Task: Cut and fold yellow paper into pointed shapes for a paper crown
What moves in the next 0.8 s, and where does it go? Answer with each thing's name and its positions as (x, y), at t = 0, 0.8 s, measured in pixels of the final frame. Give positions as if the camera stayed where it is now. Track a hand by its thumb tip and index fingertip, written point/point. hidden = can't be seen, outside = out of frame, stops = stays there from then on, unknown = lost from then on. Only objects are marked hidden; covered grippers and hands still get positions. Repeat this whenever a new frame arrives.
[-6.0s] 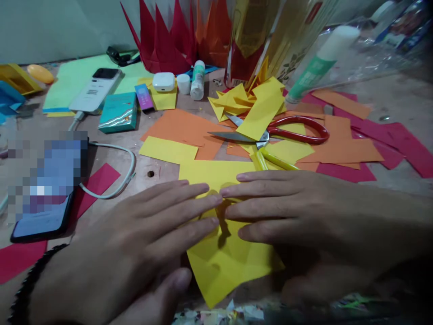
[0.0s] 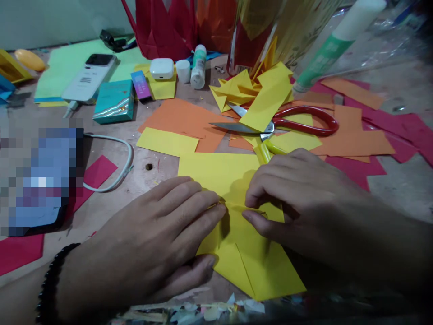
right hand: (247, 206)/(255, 208) (252, 243)/(255, 238)

